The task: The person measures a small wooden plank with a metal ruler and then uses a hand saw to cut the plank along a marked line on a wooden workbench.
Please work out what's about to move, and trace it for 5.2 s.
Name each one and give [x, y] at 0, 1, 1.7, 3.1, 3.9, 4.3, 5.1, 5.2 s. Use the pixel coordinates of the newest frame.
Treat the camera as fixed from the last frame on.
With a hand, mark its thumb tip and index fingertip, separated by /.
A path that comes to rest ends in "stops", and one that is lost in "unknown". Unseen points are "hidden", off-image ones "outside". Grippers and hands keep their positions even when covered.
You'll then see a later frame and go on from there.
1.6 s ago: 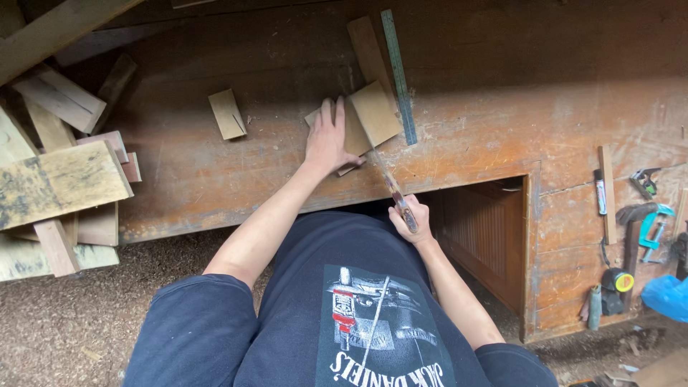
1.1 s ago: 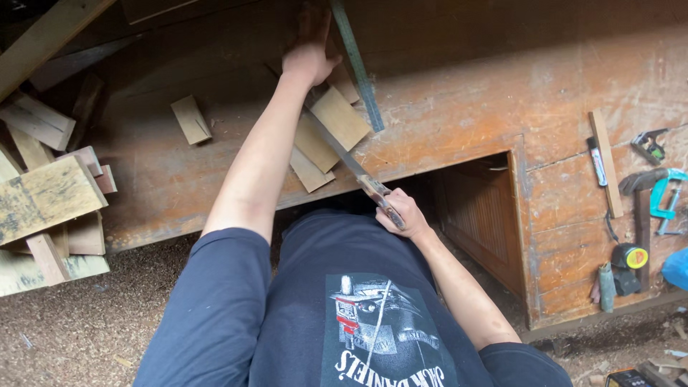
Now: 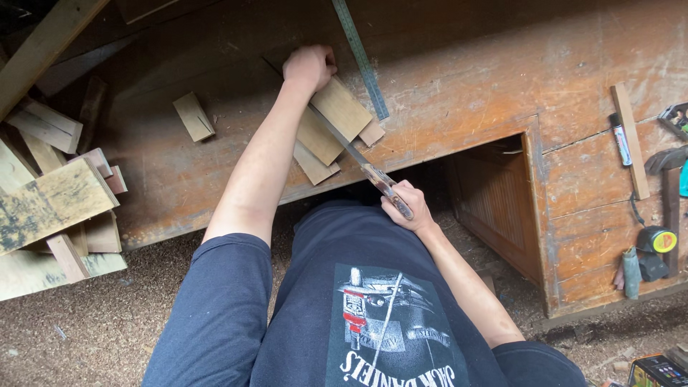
hand saw with wooden handle: [344, 144] [355, 137] [353, 139] [363, 137] [343, 115] [366, 145] [366, 143] [356, 130]
square yellowish wooden plank: [329, 120] [327, 99] [325, 107] [330, 99] [333, 103] [329, 103] stops
long reddish-brown wooden strip: [358, 118] [289, 129] stops
left hand: [332, 69]/[331, 63] [334, 144]/[297, 88] [333, 148]/[296, 95] stops
right hand: [384, 201]/[388, 201] [380, 190]/[387, 193] [380, 188]/[388, 191] [395, 199]/[403, 202] [376, 175]/[385, 178] [396, 199]/[403, 200] [397, 200]/[404, 201] [390, 191]/[398, 193]

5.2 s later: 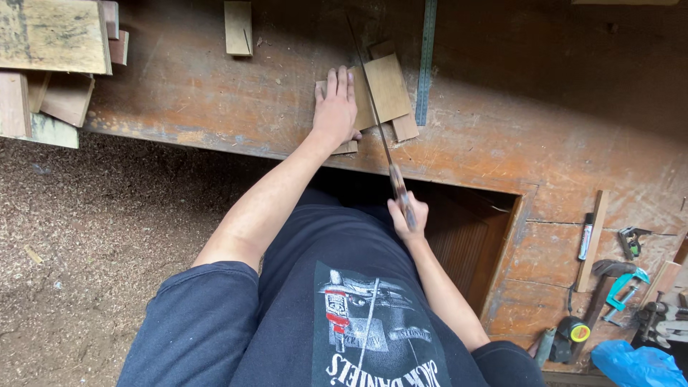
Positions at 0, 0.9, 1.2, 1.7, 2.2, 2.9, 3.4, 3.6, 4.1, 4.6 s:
hand saw with wooden handle: [382, 131] [378, 108] [388, 146] [376, 101] [395, 124] [392, 155] [396, 169] [387, 161] [381, 150] [382, 152]
square yellowish wooden plank: [372, 92] [374, 88] [374, 93] [374, 91] [370, 93] [357, 88] [363, 91] [369, 105] [361, 90] [359, 89]
left hand: [359, 140]/[346, 73] [360, 140]/[346, 74] [360, 141]/[346, 73] [359, 140]/[344, 74] [365, 109]/[348, 60] [338, 99]/[341, 90] [338, 102]/[343, 93] [342, 110]/[348, 103] [341, 103]/[343, 94] [338, 98]/[339, 90]
right hand: [390, 201]/[396, 205] [387, 185]/[393, 192] [398, 218]/[404, 222] [382, 172]/[389, 178] [415, 204]/[417, 210] [427, 243]/[430, 251] [425, 257]/[426, 266] [410, 241]/[412, 247] [402, 232]/[405, 241] [403, 230]/[407, 238]

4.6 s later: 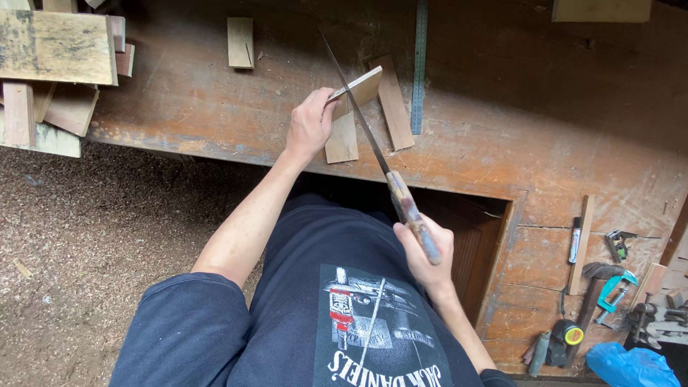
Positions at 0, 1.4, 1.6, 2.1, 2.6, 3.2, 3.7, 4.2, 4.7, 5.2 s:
hand saw with wooden handle: [377, 152] [378, 160] [378, 160] [375, 150] [378, 156] [400, 135] [463, 100] [431, 105] [432, 106] [430, 96]
square yellowish wooden plank: [355, 92] [358, 98] [360, 97] [358, 97] [358, 92] [356, 95] [325, 93] [340, 103] [362, 105] [362, 103]
left hand: [334, 101]/[335, 94] [340, 109]/[341, 99] [343, 107]/[340, 104] [343, 106]/[337, 109] [342, 101]/[335, 104] [349, 105]/[344, 102] [303, 100]/[310, 94] [327, 113]/[324, 99] [346, 114]/[351, 99] [339, 103]/[339, 88]
right hand: [399, 226]/[403, 234] [397, 233]/[398, 237] [395, 233]/[399, 240] [391, 221]/[393, 222] [397, 227]/[398, 228] [425, 213]/[429, 230] [440, 167]/[443, 169] [415, 175]/[419, 172] [411, 172]/[417, 172] [429, 165]/[433, 179]

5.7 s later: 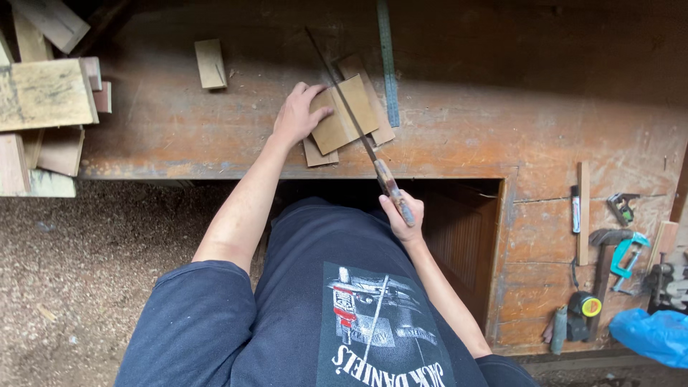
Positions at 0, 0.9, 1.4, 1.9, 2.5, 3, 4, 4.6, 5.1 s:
hand saw with wooden handle: [363, 138] [360, 136] [359, 136] [356, 130] [359, 142] [348, 112] [359, 144] [341, 102] [355, 133]
short pale wooden block: [318, 152] [315, 112] [313, 109] [310, 112] [310, 112] hidden hidden hidden hidden
left hand: [332, 114]/[322, 86] [340, 153]/[322, 87] [340, 148]/[321, 85] stops
right hand: [383, 197]/[387, 203] [376, 197]/[380, 205] [373, 195]/[379, 201] [368, 190]/[374, 196] [371, 200]/[378, 206] [360, 175]/[367, 182] [371, 202]/[380, 209] [355, 162]/[362, 169] [366, 193]/[374, 199]

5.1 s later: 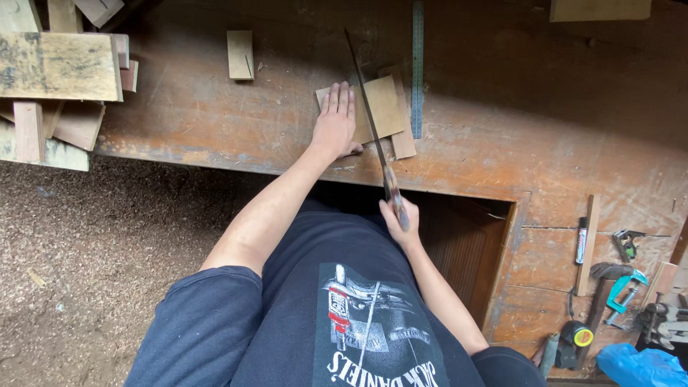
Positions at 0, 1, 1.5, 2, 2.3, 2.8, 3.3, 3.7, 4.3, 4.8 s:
hand saw with wooden handle: [377, 142] [374, 121] [372, 115] [384, 152] [374, 117] [388, 168] [372, 116] [386, 159] [375, 120] [386, 150]
right hand: [382, 202]/[389, 209] [380, 189]/[387, 197] [378, 184]/[385, 193] [391, 216]/[398, 224] [378, 183]/[385, 190] [396, 231]/[404, 239] [377, 180]/[385, 187] [393, 225]/[401, 233] [383, 191]/[391, 199] [394, 214]/[401, 222]

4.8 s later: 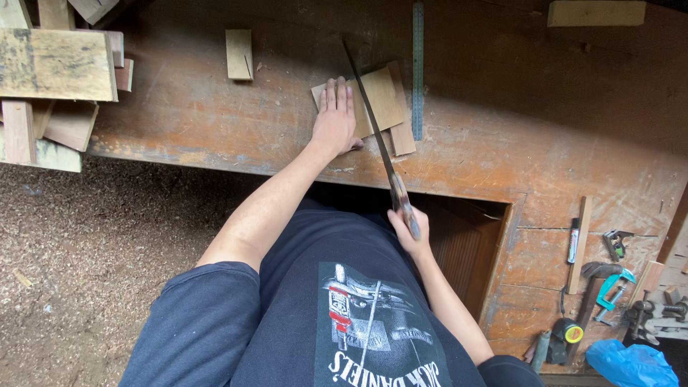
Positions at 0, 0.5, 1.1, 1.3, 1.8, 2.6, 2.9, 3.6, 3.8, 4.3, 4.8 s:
hand saw with wooden handle: [383, 148] [381, 151] [372, 124] [383, 160] [370, 117] [370, 116] [385, 159] [383, 148] [387, 162] [380, 143] [375, 119]
right hand: [390, 212]/[397, 220] [386, 212]/[393, 220] [380, 188]/[388, 195] [389, 221]/[396, 228] [377, 181]/[385, 188] [376, 178]/[384, 185] [391, 224]/[398, 231] [387, 211]/[394, 219] [394, 226]/[401, 233] [384, 206]/[392, 214] [378, 186]/[385, 194]

